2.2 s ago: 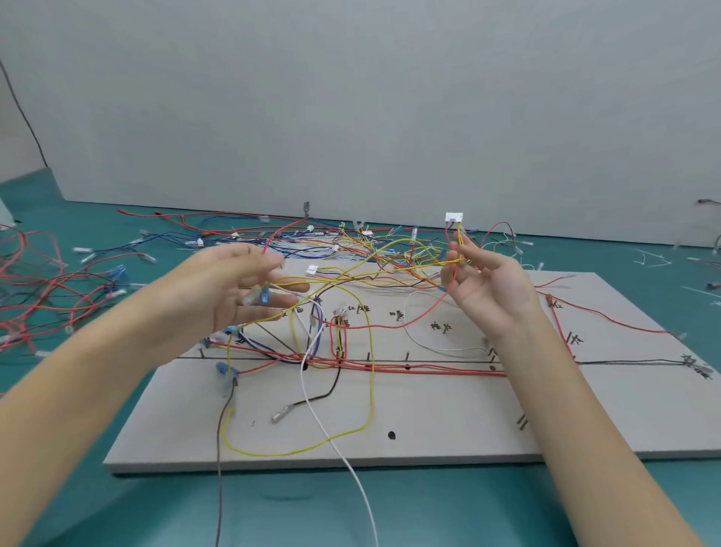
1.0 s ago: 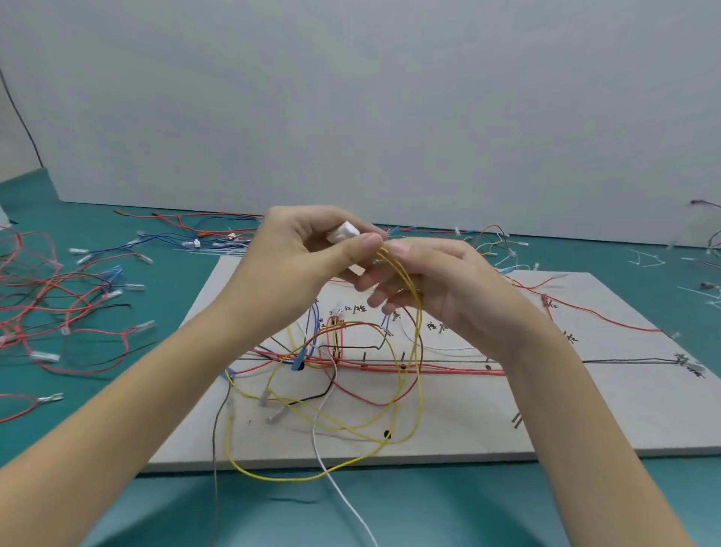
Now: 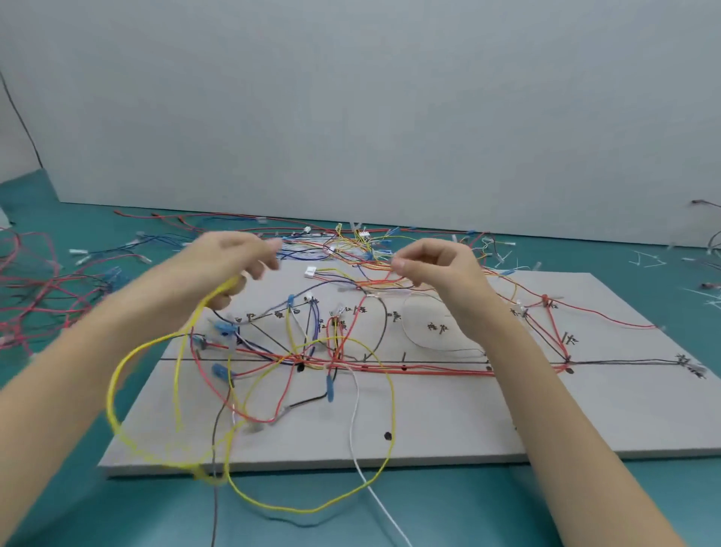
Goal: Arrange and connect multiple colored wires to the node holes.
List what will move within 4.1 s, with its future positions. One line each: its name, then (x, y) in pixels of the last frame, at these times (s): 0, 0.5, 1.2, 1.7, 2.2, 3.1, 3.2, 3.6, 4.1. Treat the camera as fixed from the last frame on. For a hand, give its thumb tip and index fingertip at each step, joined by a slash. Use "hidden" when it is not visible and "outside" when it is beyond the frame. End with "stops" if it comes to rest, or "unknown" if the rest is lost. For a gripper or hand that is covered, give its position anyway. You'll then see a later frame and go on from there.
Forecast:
yellow, red and blue wire harness with white connector: (231, 378) (249, 368) (210, 367) (294, 384) (287, 388) (246, 385) stops
tangled bunch of yellow and multicolored wires: (366, 262) (366, 262) (410, 272) (442, 281) (442, 281) (404, 274) (404, 273) (433, 248) (438, 245)
left hand: (281, 235)/(276, 271) (357, 251)/(330, 288) (198, 181)/(212, 235) (332, 233)/(319, 287) (332, 252)/(326, 301) (289, 246)/(285, 285) (288, 247)/(283, 285) (286, 250)/(281, 287) (282, 255)/(280, 288)
right hand: (391, 265)/(394, 265) (388, 274)/(382, 263) (454, 258)/(454, 269) (325, 336)/(335, 351) (310, 359)/(341, 388) (430, 314)/(425, 295) (436, 309)/(425, 299) (484, 244)/(469, 244) (485, 250)/(482, 251)

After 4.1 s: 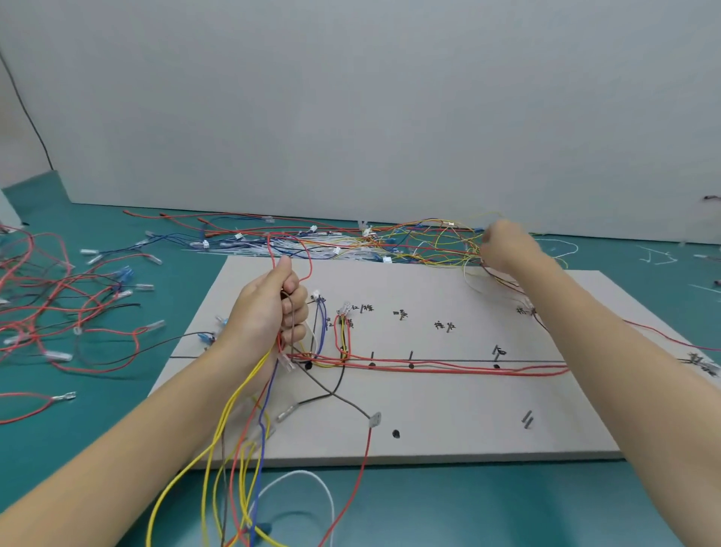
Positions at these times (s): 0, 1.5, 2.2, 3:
yellow, red and blue wire harness with white connector: (250, 383) (257, 391) (359, 413) (339, 401)
left hand: (290, 254)/(287, 286) (312, 283)/(317, 302) (360, 348)/(376, 315) (346, 268)/(358, 256)
right hand: (492, 248)/(489, 249) (482, 262)/(502, 255) (368, 234)/(333, 272) (386, 272)/(374, 300)

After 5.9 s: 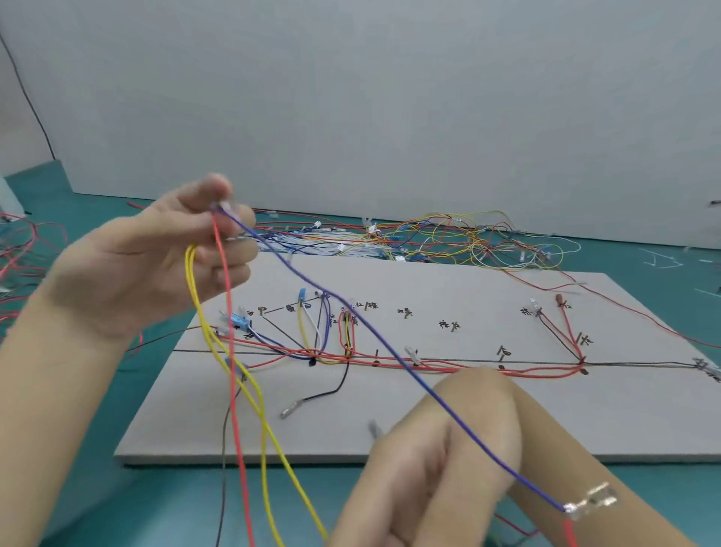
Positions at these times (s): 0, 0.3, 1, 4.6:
yellow, red and blue wire harness with white connector: (250, 395) (212, 433) (237, 407) (305, 334)
left hand: (228, 219)/(265, 220) (213, 301)/(224, 295) (262, 287)/(271, 275) (163, 262)/(163, 220)

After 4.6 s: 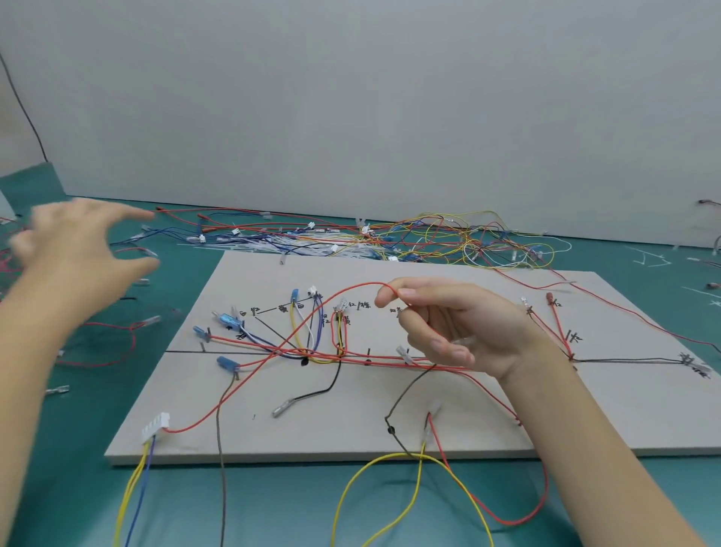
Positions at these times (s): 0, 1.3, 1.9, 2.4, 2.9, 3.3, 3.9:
yellow, red and blue wire harness with white connector: (295, 333) (369, 363) (375, 388) (382, 400) (385, 388) (397, 388) (446, 396)
left hand: (155, 263)/(155, 222) (183, 345)/(172, 348) (180, 341)/(203, 325) (193, 349)/(196, 333) (212, 345)/(207, 343) (411, 363)/(403, 367) (444, 368)/(455, 330)
right hand: (401, 300)/(376, 307) (450, 269)/(413, 247) (463, 295)/(449, 303) (470, 299)/(454, 308) (496, 257)/(473, 241) (472, 270)/(453, 249) (437, 279)/(429, 256)

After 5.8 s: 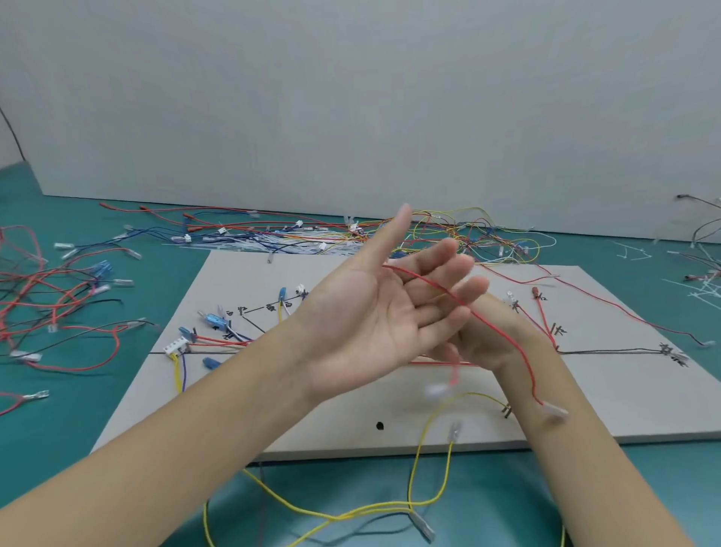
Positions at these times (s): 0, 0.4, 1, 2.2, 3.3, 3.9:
yellow, red and blue wire harness with white connector: (428, 395) (424, 433) (378, 326) (412, 350) (415, 341) (413, 340)
left hand: (417, 215)/(461, 251) (374, 325)/(378, 321) (307, 343)/(298, 349) (381, 352)/(399, 354) (389, 347)/(410, 348) (364, 313)/(374, 318)

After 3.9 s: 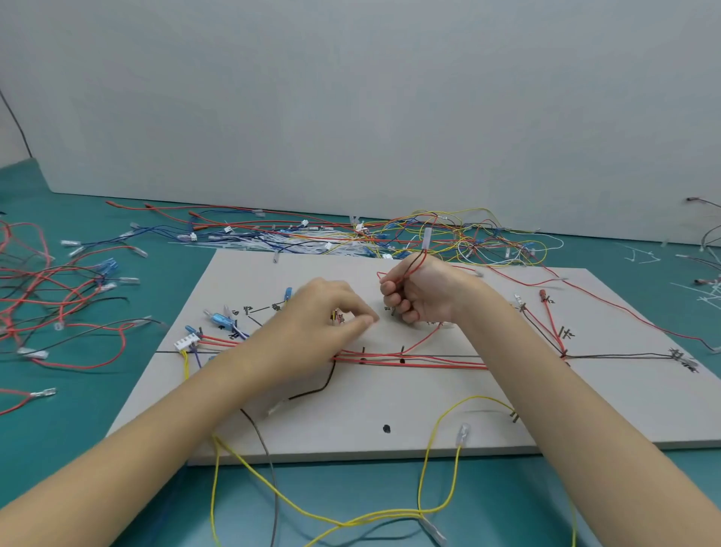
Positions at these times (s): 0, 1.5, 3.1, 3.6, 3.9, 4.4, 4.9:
yellow, red and blue wire harness with white connector: (419, 342) (415, 341) (422, 340) (423, 342) (415, 345) (404, 342) (409, 346)
left hand: (370, 315)/(381, 320) (287, 212)/(281, 257) (351, 208)/(298, 255) unknown
right hand: (386, 284)/(391, 284) (411, 262)/(391, 279) (432, 324)/(433, 325) (436, 311)/(428, 323) (429, 323)/(423, 333) (415, 331)/(419, 336) (418, 321)/(415, 323)

